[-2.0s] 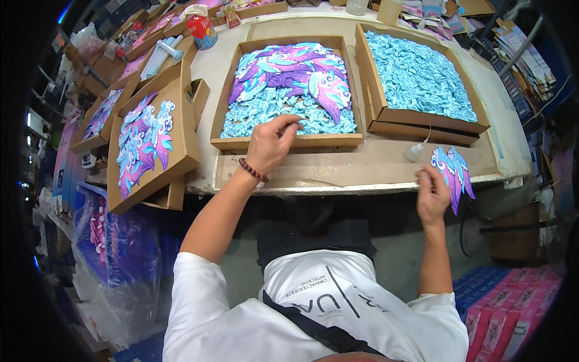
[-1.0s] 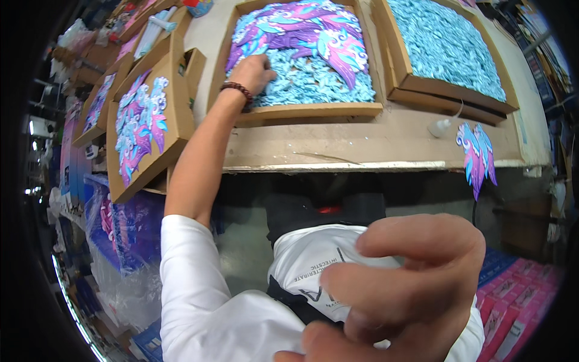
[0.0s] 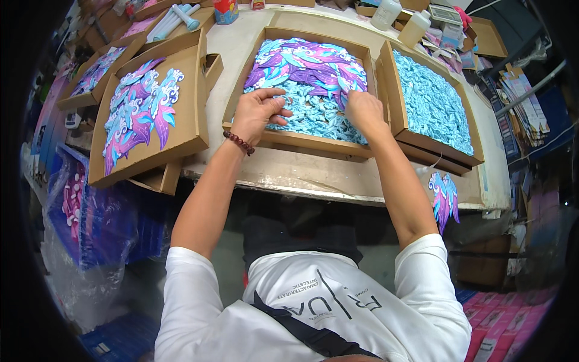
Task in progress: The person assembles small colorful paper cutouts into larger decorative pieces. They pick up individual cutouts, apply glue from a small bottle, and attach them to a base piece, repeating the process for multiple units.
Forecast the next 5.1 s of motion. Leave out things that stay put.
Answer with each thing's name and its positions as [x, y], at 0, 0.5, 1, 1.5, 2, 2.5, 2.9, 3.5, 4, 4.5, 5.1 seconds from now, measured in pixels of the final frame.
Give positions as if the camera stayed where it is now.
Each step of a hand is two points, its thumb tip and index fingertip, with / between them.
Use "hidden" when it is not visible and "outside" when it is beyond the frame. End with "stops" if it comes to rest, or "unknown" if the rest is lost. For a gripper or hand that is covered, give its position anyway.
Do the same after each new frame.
purple and blue paper wing cutout: [351, 85] [344, 119] [332, 164] [331, 184] [325, 190] [327, 192] [325, 193] [322, 195] [329, 200] stops
small light blue plastic clip: hidden [287, 132] [293, 148] [301, 161] [312, 174] [315, 180] [314, 181] [316, 182] stops
left hand: [282, 100]/[284, 93] [282, 130]/[286, 123] [291, 145]/[294, 138] [297, 160]/[301, 155] [308, 173]/[312, 172] [310, 185]/[314, 177] [309, 185]/[313, 179] [311, 186]/[314, 180] [313, 186]/[316, 178] [316, 185]/[316, 180] [316, 186]/[318, 176]
right hand: [353, 103]/[354, 100] [345, 132]/[353, 100] [337, 152]/[335, 137] [324, 170]/[323, 160] [321, 180]/[323, 172] [325, 183]/[326, 179] [323, 185]/[324, 180] [319, 189]/[322, 186] [327, 186]/[323, 181] [326, 188]/[324, 186] [332, 183]/[329, 180]

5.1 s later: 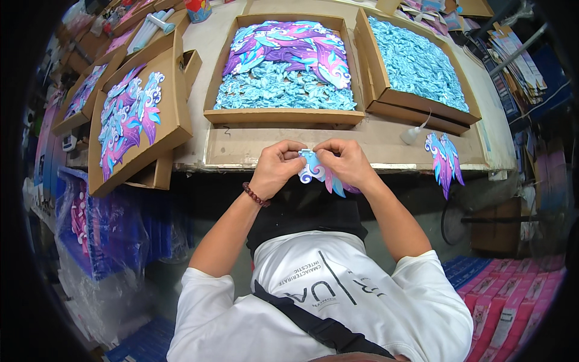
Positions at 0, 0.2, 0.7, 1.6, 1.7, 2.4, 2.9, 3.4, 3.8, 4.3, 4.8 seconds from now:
purple and blue paper wing cutout: [323, 172] [326, 170] [409, 182] [440, 157] [440, 157] [445, 159] stops
purple and blue paper wing cutout: [334, 67] [334, 67] [334, 67] [334, 67] [334, 67] [332, 62] [322, 165] [333, 156] [335, 159] [333, 155] [320, 161]
small light blue plastic clip: [306, 152] [302, 150] [392, 164] hidden hidden hidden hidden hidden hidden hidden hidden
small light blue plastic clip: hidden hidden hidden hidden hidden hidden hidden hidden [270, 83] [288, 114] [299, 134]
left hand: [304, 160]/[306, 150] [301, 158]/[304, 148] [295, 146]/[298, 142] [311, 83]/[316, 75] [313, 83]/[319, 74] [309, 63]/[320, 60] [301, 154]/[310, 149] [276, 95]/[276, 84] [272, 86]/[271, 81] [287, 121]/[286, 107] [295, 138]/[299, 125]
right hand: [320, 154]/[317, 153] [330, 160]/[326, 157] [427, 179]/[422, 172] [454, 158]/[457, 154] [455, 158]/[458, 154] [403, 151]/[404, 144] [325, 156]/[320, 137] [335, 146]/[331, 140] [340, 151]/[335, 143] [334, 138]/[329, 131] [320, 146]/[316, 140]

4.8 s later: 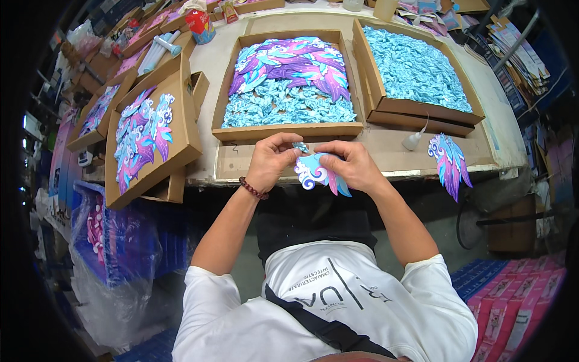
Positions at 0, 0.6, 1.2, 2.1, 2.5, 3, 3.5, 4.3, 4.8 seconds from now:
purple and blue paper wing cutout: [322, 173] [324, 171] [324, 172] [319, 175] [327, 180] [326, 178] [324, 174] [314, 169] [310, 168]
small light blue plastic clip: [301, 148] [309, 152] [309, 157] [312, 161] [310, 160] [311, 160] [311, 155] [307, 155] [302, 151]
left hand: [298, 152]/[301, 139] [301, 158]/[308, 148] [303, 162]/[309, 153] [305, 167]/[311, 159] [305, 164]/[309, 155] [311, 164]/[312, 158] [307, 163]/[309, 153] [302, 155]/[308, 149] [298, 152]/[303, 146]

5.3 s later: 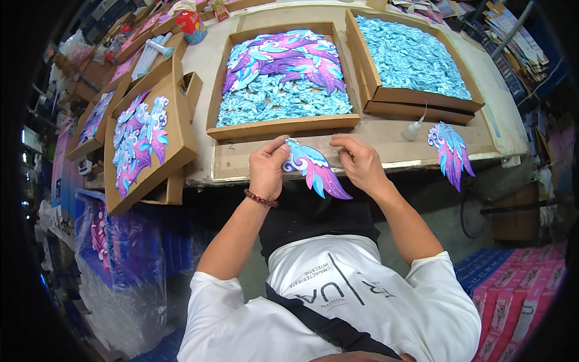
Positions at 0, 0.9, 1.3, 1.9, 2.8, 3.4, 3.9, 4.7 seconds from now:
purple and blue paper wing cutout: [314, 168] [345, 160] [397, 169] [435, 140] [447, 153] stops
small light blue plastic clip: [290, 142] [318, 135] [382, 148] hidden hidden hidden hidden hidden
small light blue plastic leaf piece: hidden hidden hidden hidden hidden [403, 61] [416, 96] [386, 146]
left hand: [287, 148]/[288, 137] [317, 140]/[317, 130] [352, 155]/[354, 147] [330, 154]/[332, 149] [392, 83]/[398, 70] [396, 67]/[395, 64] [395, 99]/[396, 94] [343, 152]/[350, 142]
right hand: [343, 150]/[336, 141] [413, 156]/[412, 154] [405, 171]/[405, 159] [437, 138]/[444, 126] [403, 136]/[410, 129] stops

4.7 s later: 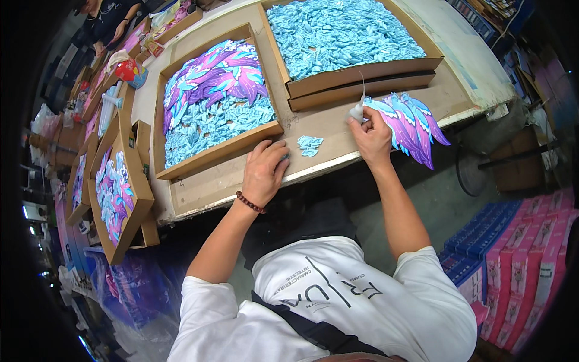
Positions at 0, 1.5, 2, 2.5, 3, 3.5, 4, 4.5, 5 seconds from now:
small light blue plastic leaf piece: hidden hidden hidden [310, 141] [282, 157] stops
left hand: [283, 160]/[286, 148] [313, 149]/[319, 141] [321, 154]/[316, 153] [306, 146]/[304, 141] [302, 155]/[304, 150] [304, 154]/[307, 147] [301, 141]/[300, 138] [302, 143]/[306, 137] [263, 172]/[268, 164]

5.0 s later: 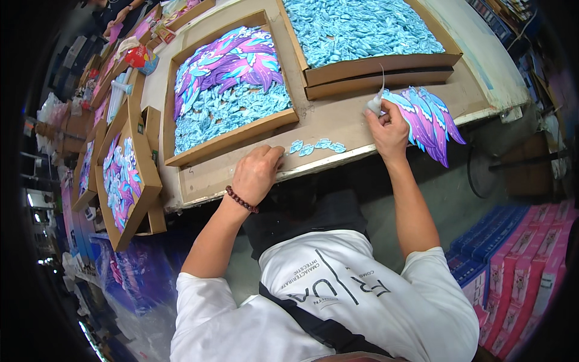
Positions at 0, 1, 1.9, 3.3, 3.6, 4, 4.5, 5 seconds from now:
small glue bottle with thin nozzle: [375, 106] [370, 130] [339, 164] [342, 163] [344, 165] [343, 166] [351, 161] [372, 134]
right hand: [368, 113]/[378, 101] [365, 136]/[369, 119] [337, 170]/[344, 156] [340, 170]/[346, 157] [343, 172]/[348, 158] [343, 172]/[347, 159] [349, 168]/[355, 153] [365, 143]/[372, 125]

